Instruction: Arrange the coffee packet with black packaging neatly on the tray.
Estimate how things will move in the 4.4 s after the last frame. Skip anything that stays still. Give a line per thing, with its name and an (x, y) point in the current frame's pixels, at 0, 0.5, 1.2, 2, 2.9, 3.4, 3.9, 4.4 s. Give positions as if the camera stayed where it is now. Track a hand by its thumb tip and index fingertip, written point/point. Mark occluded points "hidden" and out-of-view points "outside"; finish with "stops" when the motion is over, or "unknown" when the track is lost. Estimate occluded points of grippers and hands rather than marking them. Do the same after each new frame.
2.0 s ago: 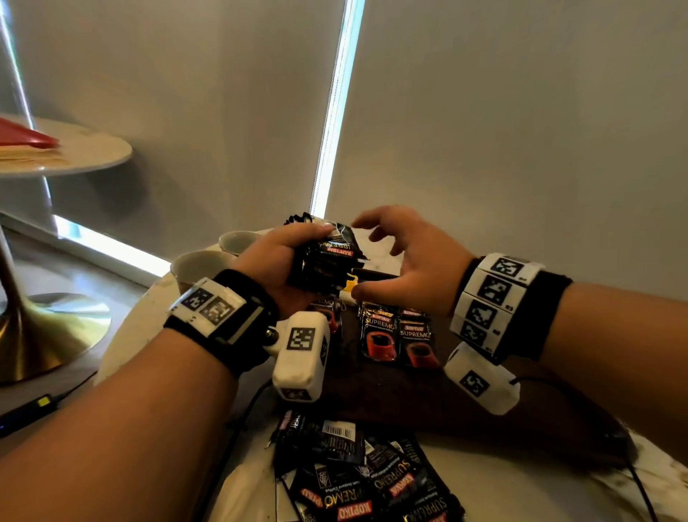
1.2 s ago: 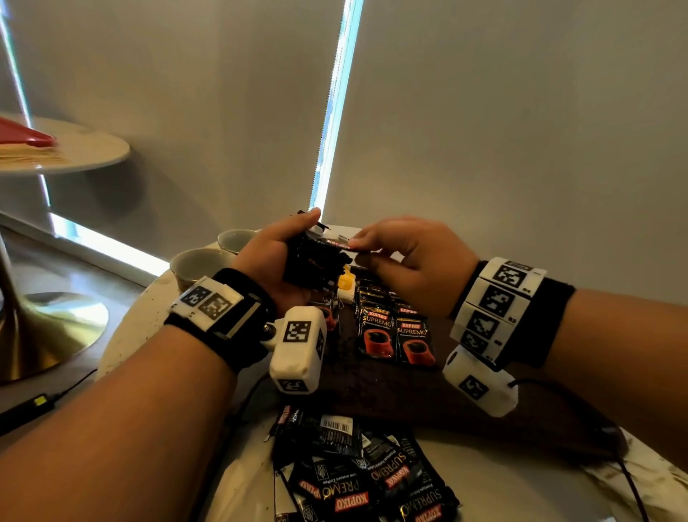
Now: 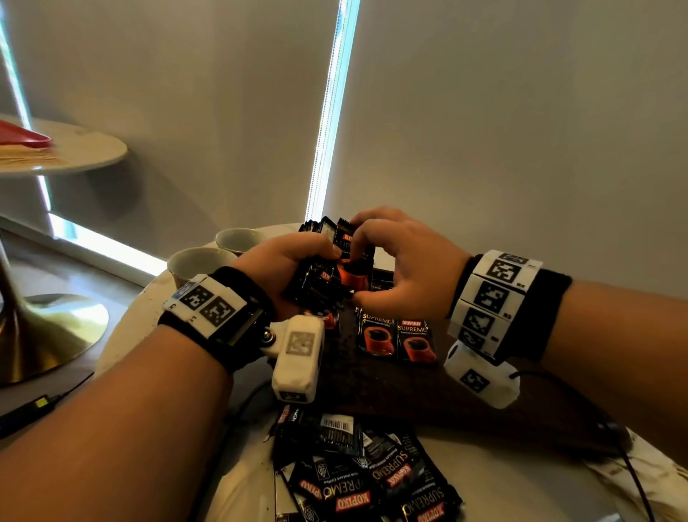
stack of black coffee packets: (317, 271) (286, 229) (291, 232) (295, 237) (322, 247) (310, 244) (316, 255) (312, 254)
black Kopiko coffee packet: (354, 258) (361, 276) (339, 305) (339, 312) stops
black Kopiko coffee packet: hidden hidden hidden hidden hidden (328, 224) (355, 243) (343, 250)
left hand: (338, 255)/(358, 256) (294, 192)/(304, 208) (300, 193)/(314, 212) (303, 197)/(318, 217) (329, 230)/(361, 240) (315, 229)/(338, 233) (344, 244)/(362, 246) (335, 248)/(354, 243)
right hand: (353, 294)/(349, 258) (357, 303)/(357, 266) (338, 336)/(332, 304) (336, 322)/(341, 290) (331, 287)/(339, 240) (353, 250)/(336, 232) (364, 214)/(354, 218) (343, 290)/(348, 250)

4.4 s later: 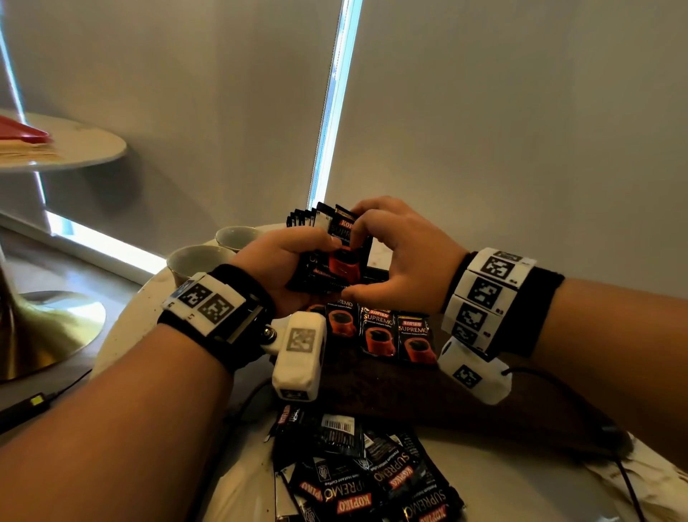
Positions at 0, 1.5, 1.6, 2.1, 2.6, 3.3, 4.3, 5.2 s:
stack of black coffee packets: (314, 253) (274, 216) (275, 217) (277, 218) (291, 229) (318, 254) (322, 265) (320, 267)
black Kopiko coffee packet: (346, 250) (313, 317) (312, 317) (309, 311) (319, 317) stops
black Kopiko coffee packet: hidden hidden hidden hidden hidden (336, 244) (362, 261) (353, 267)
left hand: (337, 247)/(356, 243) (281, 185)/(305, 199) (282, 184)/(305, 199) (285, 186)/(307, 200) (302, 208)/(323, 217) (326, 219)/(349, 232) (352, 258)/(371, 261) (348, 251)/(366, 255)
right hand: (345, 290)/(350, 250) (326, 338)/(311, 297) (326, 339)/(310, 299) (322, 328)/(311, 297) (344, 287)/(334, 262) (352, 278)/(329, 240) (372, 233)/(362, 236) (349, 306)/(354, 264)

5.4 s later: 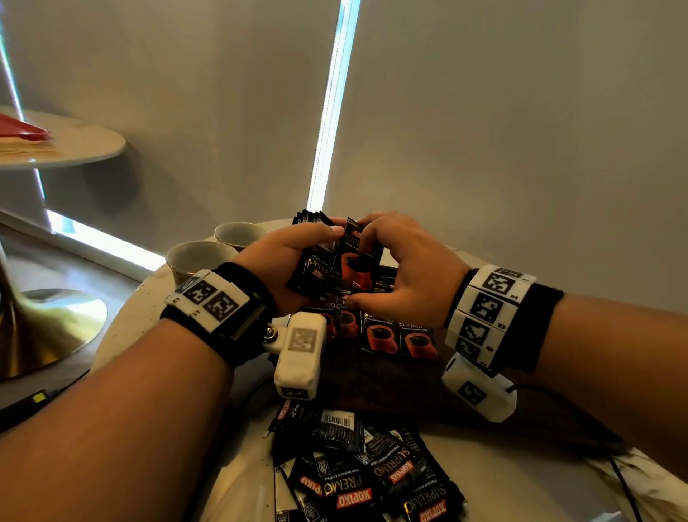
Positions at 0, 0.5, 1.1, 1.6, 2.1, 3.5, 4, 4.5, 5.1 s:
stack of black coffee packets: (316, 260) (290, 232) (292, 233) (292, 234) (296, 242) (314, 247) (314, 255) (261, 210) (264, 212)
black Kopiko coffee packet: (358, 258) (358, 292) (338, 318) (336, 318) (338, 327) stops
black Kopiko coffee packet: hidden hidden hidden hidden hidden (357, 239) (350, 256) (342, 286) (314, 319)
left hand: (342, 235)/(357, 237) (299, 199)/(305, 213) (304, 198)/(308, 209) (305, 193)/(309, 212) (300, 213)/(320, 219) (341, 238)/(356, 231) (336, 247)/(357, 236) (263, 182)/(293, 174) (264, 185)/(295, 176)
right hand: (350, 297)/(360, 254) (354, 325)/(352, 276) (343, 348)/(333, 299) (339, 344)/(336, 304) (341, 315)/(344, 275) (370, 224)/(370, 208) (345, 292)/(347, 255) (334, 320)/(341, 281) (310, 350)/(306, 299)

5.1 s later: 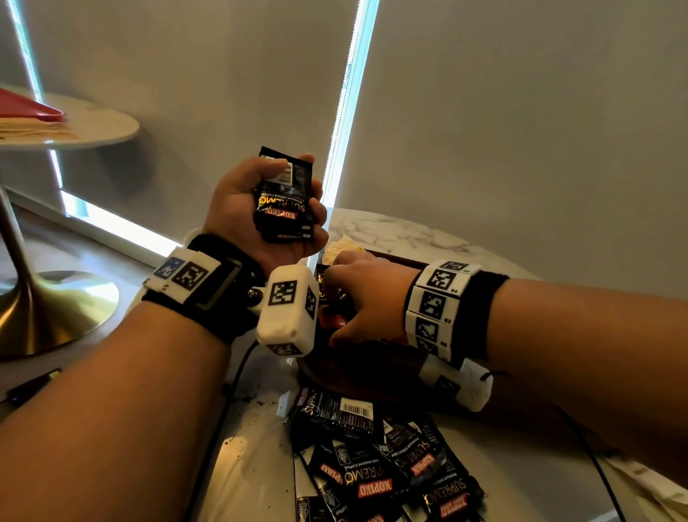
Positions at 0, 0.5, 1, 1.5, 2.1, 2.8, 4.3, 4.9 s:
stack of black coffee packets: (285, 197) (288, 200) (303, 219) (325, 240) (330, 242) (331, 255) (305, 228) (306, 228)
black Kopiko coffee packet: hidden hidden hidden (354, 237) (382, 249) (374, 266) (360, 320) (359, 321)
left hand: (287, 168)/(318, 161) (294, 172)/(322, 165) (310, 185)/(335, 199) (346, 217)/(364, 222) (362, 225)/(366, 215) (359, 244)/(377, 241) (324, 198)/(333, 199) (314, 202)/(337, 207)
right hand: (326, 339)/(322, 287) (323, 338)/(319, 292) (351, 285)/(355, 258) (358, 272)/(338, 221) (385, 211)/(385, 230) (364, 298)/(364, 258) (349, 346)/(345, 302) (354, 321)/(358, 280)

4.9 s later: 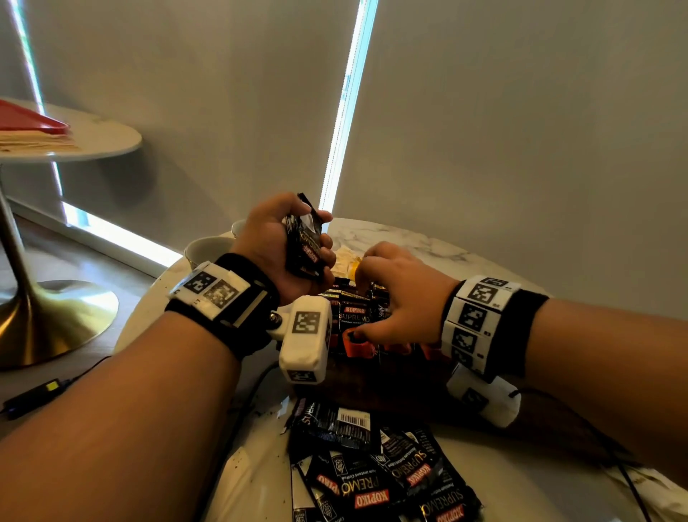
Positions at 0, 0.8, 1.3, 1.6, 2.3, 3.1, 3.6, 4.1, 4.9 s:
stack of black coffee packets: (304, 239) (319, 254) (320, 256) (323, 255) (292, 221) (286, 218) (296, 229) (321, 252) (316, 251)
black Kopiko coffee packet: hidden (347, 248) (372, 267) (364, 261) (360, 294) (330, 333) (336, 334) (340, 341) (340, 341)
black Kopiko coffee packet: hidden hidden hidden hidden hidden hidden hidden (341, 237) (370, 256)
left hand: (312, 214)/(335, 218) (331, 239)/(345, 226) (361, 233)/(363, 242) (348, 243)/(362, 233) (299, 198)/(323, 193) (287, 192)/(319, 187) (290, 201)/(330, 200) (337, 230)/(349, 236) (348, 215)/(350, 221)
right hand: (352, 331)/(355, 290) (364, 265)/(349, 244) (376, 231)/(373, 247) (357, 255)/(366, 224) (349, 324)/(354, 282) (319, 364)/(310, 311) (327, 343)/(326, 297) (360, 278)/(361, 225) (388, 231)/(381, 234)

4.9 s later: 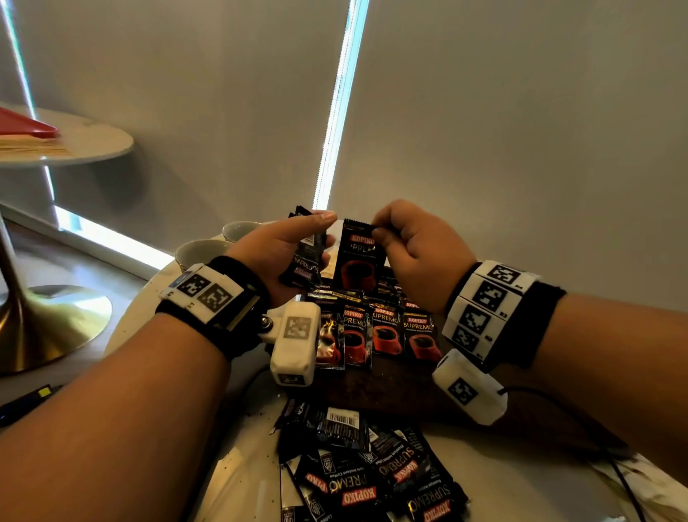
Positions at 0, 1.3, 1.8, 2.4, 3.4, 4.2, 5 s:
stack of black coffee packets: (305, 253) (314, 264) (303, 244) (302, 243) (299, 241) (300, 246) (310, 278)
black Kopiko coffee packet: (359, 257) (354, 271) (360, 325) (352, 342) (329, 338) (328, 348) (328, 348)
left hand: (337, 217)/(340, 223) (343, 231)/(353, 242) (312, 203)/(325, 215) (311, 201)/(326, 215) (306, 197)/(322, 214) (309, 205)/(325, 218) (331, 256)/(346, 270)
right hand: (376, 232)/(369, 235) (350, 302)/(361, 270) (356, 352)/(356, 309) (354, 372)/(354, 333) (310, 359)/(303, 304) (353, 379)/(352, 315) (354, 374)/(345, 310)

